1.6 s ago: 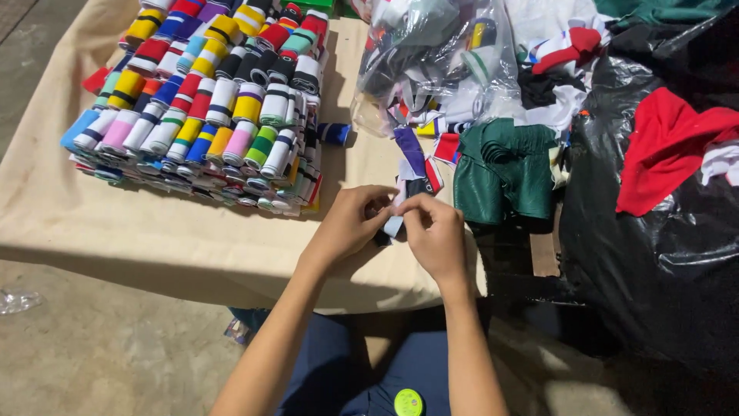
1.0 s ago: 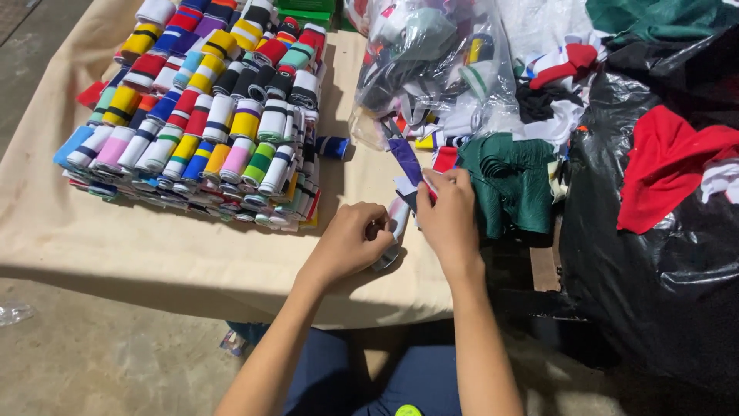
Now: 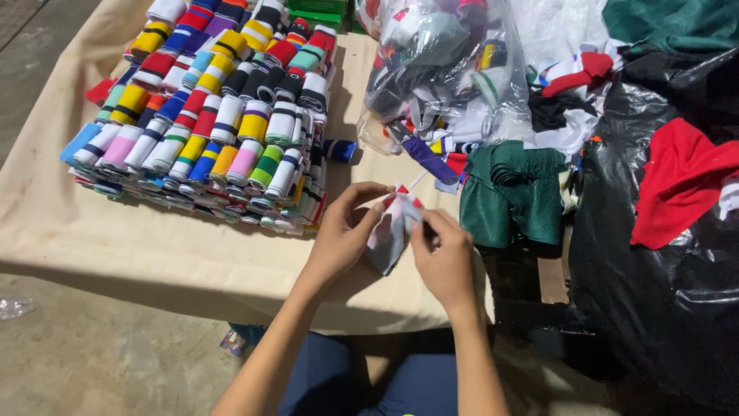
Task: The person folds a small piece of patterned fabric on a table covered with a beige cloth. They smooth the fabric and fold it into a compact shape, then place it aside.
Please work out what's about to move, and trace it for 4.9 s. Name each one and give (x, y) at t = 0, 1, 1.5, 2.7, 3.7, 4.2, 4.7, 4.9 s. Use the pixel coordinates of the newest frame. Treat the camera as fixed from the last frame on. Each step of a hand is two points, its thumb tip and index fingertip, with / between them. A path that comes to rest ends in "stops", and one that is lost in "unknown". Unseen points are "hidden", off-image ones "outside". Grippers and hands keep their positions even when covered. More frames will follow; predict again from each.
black, red and white patterned fabric strip: (394, 228) (406, 222) (395, 206) (406, 215) (398, 215) stops
left hand: (384, 204)/(391, 185) (398, 231)/(397, 232) (383, 208)/(380, 180) (399, 227)/(396, 220) (401, 227)/(399, 203) (402, 232)/(400, 206) (399, 222)/(398, 215) (400, 222)/(399, 208)
right hand: (415, 223)/(408, 217) (432, 216)/(428, 203) (393, 235)/(394, 224) (429, 221)/(433, 197) (413, 228)/(416, 226) (417, 227)/(413, 218) (390, 236)/(406, 206) (402, 235)/(404, 225)

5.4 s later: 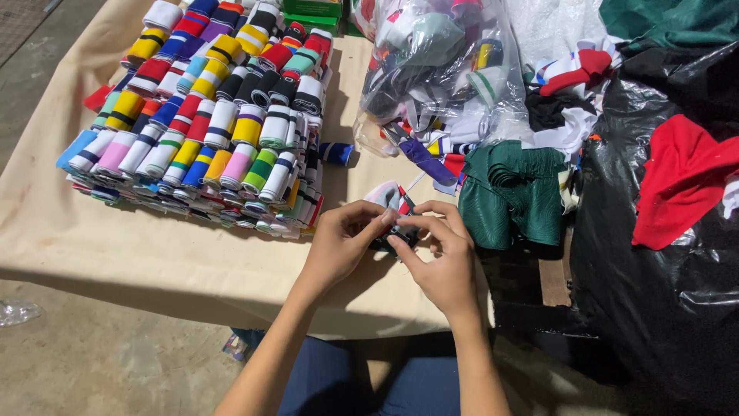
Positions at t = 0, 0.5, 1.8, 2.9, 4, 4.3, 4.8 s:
left hand: (395, 217)/(396, 213) (384, 211)/(392, 216) (390, 214)/(394, 212) (404, 245)/(404, 227) (388, 221)/(388, 218) (388, 217)/(386, 216) (387, 214)/(386, 212)
right hand: (390, 238)/(400, 223) (399, 231)/(397, 224) (404, 230)/(404, 225) (406, 228)/(407, 228) (406, 228)/(408, 225) (409, 228)/(413, 226) (413, 224)/(416, 216)

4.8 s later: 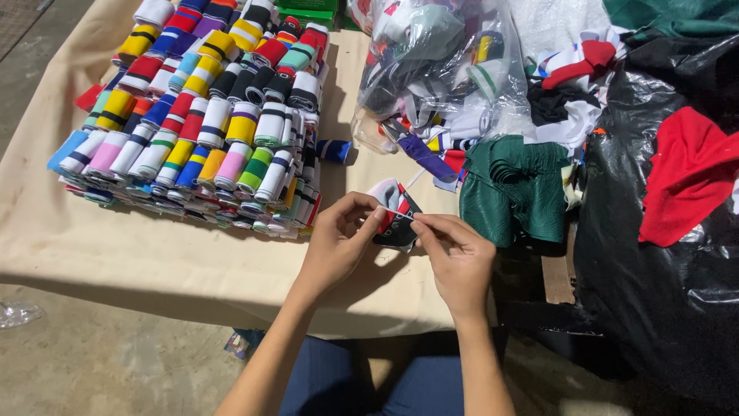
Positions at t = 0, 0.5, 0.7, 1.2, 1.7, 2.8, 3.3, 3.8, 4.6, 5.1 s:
black, red and white patterned fabric strip: (395, 214) (393, 217) (394, 219) (394, 216) (416, 123) (404, 194) (403, 188) (402, 199) (404, 208) (437, 169)
left hand: (386, 213)/(385, 211) (379, 208)/(382, 205) (381, 208)/(386, 204) (378, 207)/(383, 204) (400, 70)/(406, 70) (394, 233)/(393, 244) (393, 239)/(391, 233) (394, 271)/(387, 265) (405, 163)/(394, 165) (429, 190)/(434, 216)
right hand: (413, 223)/(416, 215) (410, 228)/(415, 210) (411, 227)/(418, 205) (413, 225)/(412, 219) (462, 82)/(460, 80) (422, 245)/(421, 248) (426, 234)/(421, 233) (414, 261)/(407, 260) (417, 260)/(413, 263) (494, 75)/(486, 72)

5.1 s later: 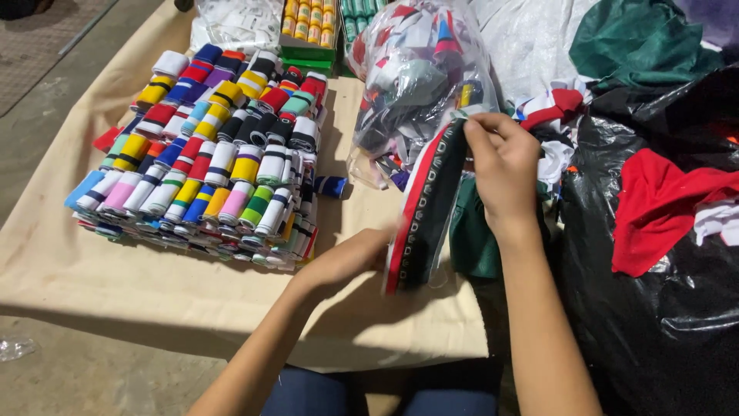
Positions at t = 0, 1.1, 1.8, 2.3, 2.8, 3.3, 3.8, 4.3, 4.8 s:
black, red and white patterned fabric strip: (425, 206) (405, 235) (404, 225) (404, 226) (403, 230) (405, 227) (404, 225) stops
left hand: (417, 226)/(424, 250) (408, 171)/(401, 149) (402, 161)/(404, 153) (397, 159)/(402, 153) (396, 166)/(399, 153) (396, 175)/(401, 171) (394, 173)/(401, 164) (393, 162)/(397, 151) (389, 162)/(394, 153)
right hand: (472, 123)/(466, 121) (423, 167)/(420, 164) (422, 164)/(419, 160) (419, 164)/(417, 162) (420, 165)/(419, 159) (419, 170)/(411, 162) (415, 168)/(411, 157) (418, 164)/(418, 153) (416, 164)/(420, 151)

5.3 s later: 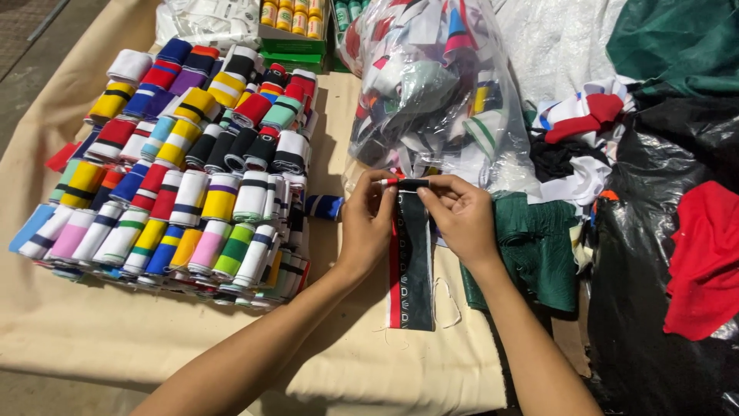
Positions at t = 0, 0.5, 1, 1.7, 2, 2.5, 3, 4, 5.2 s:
black, red and white patterned fabric strip: (411, 254) (409, 256) (407, 249) (408, 236) (408, 237) (408, 237) (408, 232) (407, 228) (409, 222)
left hand: (393, 189)/(397, 177) (385, 189)/(398, 184) (394, 189)/(397, 175) (402, 191)/(393, 165) (407, 192)/(396, 170) (394, 187)/(400, 173) (397, 186)/(391, 160) (394, 185)/(392, 157) (392, 185)/(401, 168)
right hand: (421, 191)/(423, 178) (428, 191)/(420, 180) (421, 188)/(422, 176) (426, 183)/(424, 170) (429, 182)/(427, 170) (425, 183)/(424, 172) (426, 184)/(431, 163) (426, 179)/(422, 162) (421, 188)/(422, 173)

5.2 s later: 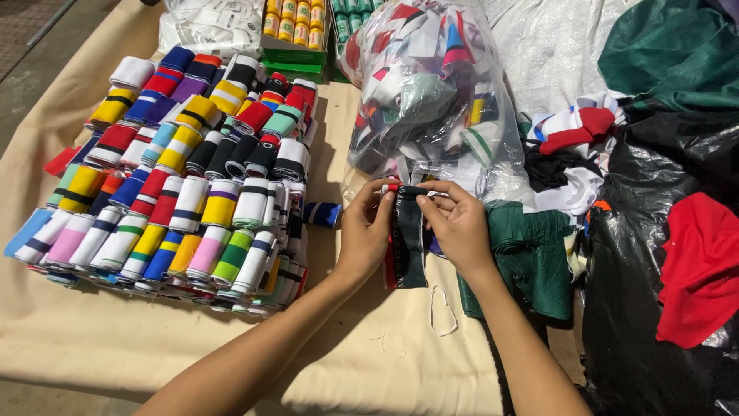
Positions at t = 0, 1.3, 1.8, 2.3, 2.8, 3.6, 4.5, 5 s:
black, red and white patterned fabric strip: (406, 231) (409, 224) (409, 224) (410, 224) (410, 221) (411, 217) (412, 211) (414, 211)

